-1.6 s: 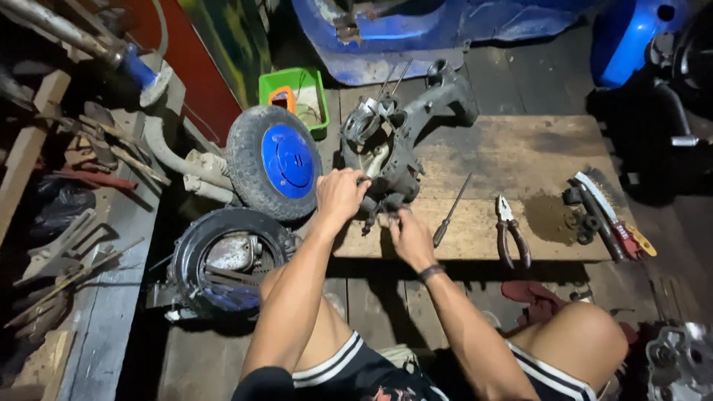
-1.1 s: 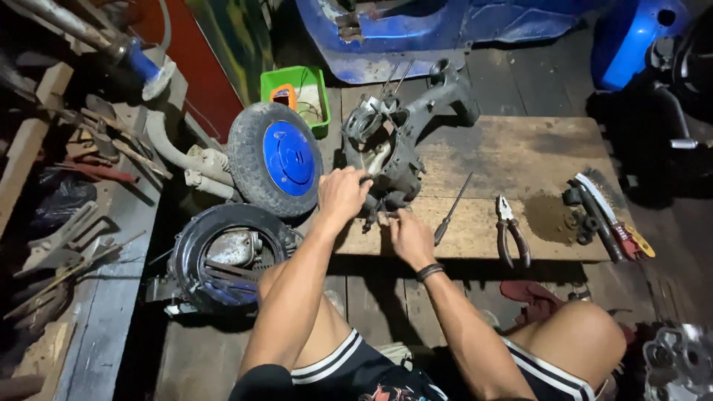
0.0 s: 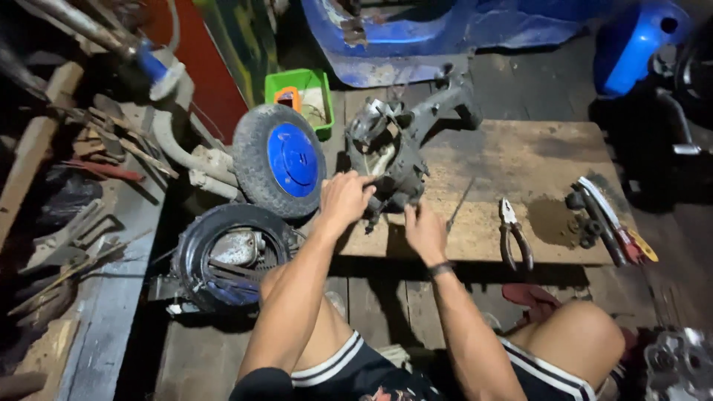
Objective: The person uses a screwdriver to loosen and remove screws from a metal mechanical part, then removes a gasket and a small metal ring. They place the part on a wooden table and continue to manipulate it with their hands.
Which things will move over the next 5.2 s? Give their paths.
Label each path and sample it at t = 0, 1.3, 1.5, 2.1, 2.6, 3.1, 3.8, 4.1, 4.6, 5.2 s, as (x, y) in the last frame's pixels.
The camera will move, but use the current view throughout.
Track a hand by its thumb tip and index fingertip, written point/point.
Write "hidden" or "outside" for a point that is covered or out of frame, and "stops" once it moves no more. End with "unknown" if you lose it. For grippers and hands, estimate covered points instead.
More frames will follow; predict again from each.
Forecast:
small metal scraper blade: hidden (411, 214) (414, 208) (397, 214) (400, 213) (402, 212) (438, 202) (419, 213) (406, 216) (417, 213)
right hand: (407, 209)/(412, 208) (408, 217)/(411, 217) (410, 209)/(412, 212) (396, 215)/(402, 213) (404, 211)/(408, 212) (402, 217)/(407, 216) (431, 211)/(436, 205) (419, 216)/(420, 209) (412, 221)/(414, 215) (419, 219)/(420, 213)

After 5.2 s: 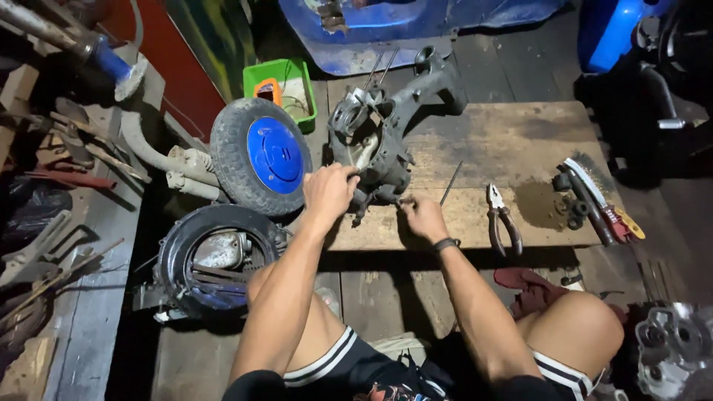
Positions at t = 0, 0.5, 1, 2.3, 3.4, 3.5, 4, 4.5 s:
dark-handled screwdriver: (447, 193) (447, 193) (447, 184) (424, 175) stops
small metal scraper blade: (402, 202) (414, 189) (425, 189) (409, 201) (412, 197) (406, 204) (407, 202) (414, 198)
right hand: (404, 207)/(405, 202) (417, 191)/(415, 189) (420, 193)/(426, 191) (407, 204)/(412, 201) (411, 199)/(413, 199) (404, 206)/(408, 206) (405, 201)/(409, 203) (412, 201)/(416, 200)

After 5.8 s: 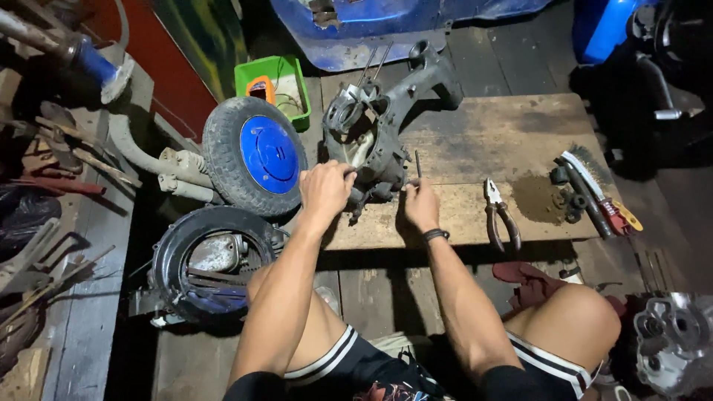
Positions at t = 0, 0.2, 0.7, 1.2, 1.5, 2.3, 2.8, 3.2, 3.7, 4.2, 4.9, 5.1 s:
small metal scraper blade: (410, 185) (420, 184) (405, 188) (415, 190) (400, 198) (421, 179) (410, 174) (410, 179) (412, 176) (406, 189) (407, 182) (422, 181)
right hand: (409, 186)/(412, 185) (420, 186)/(423, 185) (403, 191)/(408, 188) (413, 194)/(416, 193) (399, 199)/(403, 198) (417, 180)/(421, 179) (407, 179)/(411, 176) (408, 185)/(410, 184) (405, 183)/(410, 182) (406, 197)/(409, 190) (403, 189)/(407, 185) (418, 186)/(421, 184)

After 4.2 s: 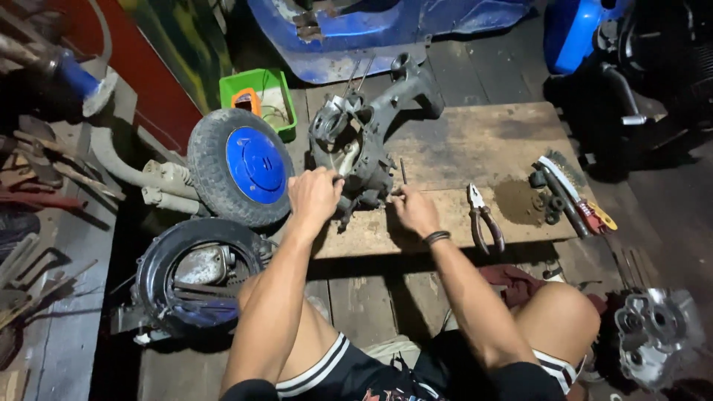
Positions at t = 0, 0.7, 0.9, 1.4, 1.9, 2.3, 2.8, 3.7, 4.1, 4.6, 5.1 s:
small metal scraper blade: (394, 195) (395, 188) (409, 187) (397, 189) (413, 185) (403, 192) (393, 196) (402, 189) (395, 201) (396, 172) (393, 158)
left hand: (339, 183)/(337, 183) (339, 183)/(338, 183) (340, 182)/(338, 182) (340, 181)/(338, 180) (339, 181)/(338, 179) (338, 185)/(339, 179) (336, 191)/(334, 185) (314, 195)/(309, 194) (314, 188)/(311, 180) (339, 187)/(328, 189) (337, 190)/(337, 178)
right hand: (394, 203)/(397, 196) (392, 195)/(395, 191) (406, 192)/(409, 190) (391, 193)/(396, 189) (408, 186)/(415, 185) (400, 196)/(404, 194) (394, 200)/(395, 197) (400, 192)/(405, 189) (384, 208)/(390, 205) (397, 181)/(403, 177) (387, 159)/(395, 165)

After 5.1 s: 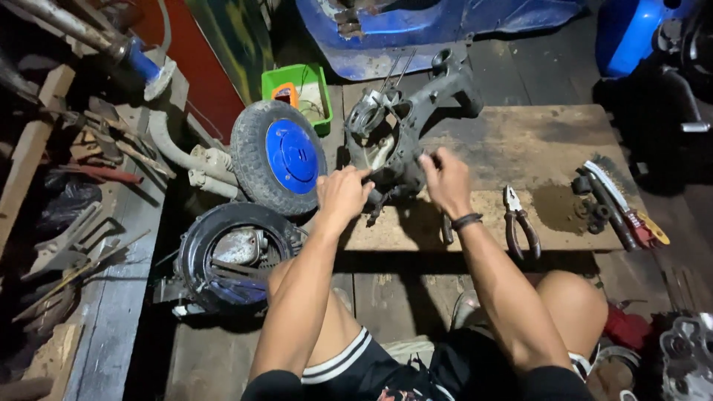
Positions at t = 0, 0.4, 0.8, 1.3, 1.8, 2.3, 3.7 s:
small metal scraper blade: (428, 158) (421, 160) (413, 164) (413, 166) (407, 172) (405, 176) (413, 180)
right hand: (422, 159)/(429, 166) (413, 164)/(422, 172) (409, 165)/(420, 173) (408, 166)/(419, 171) (406, 173)/(415, 174) (402, 177)/(410, 177) (407, 180)/(412, 188)

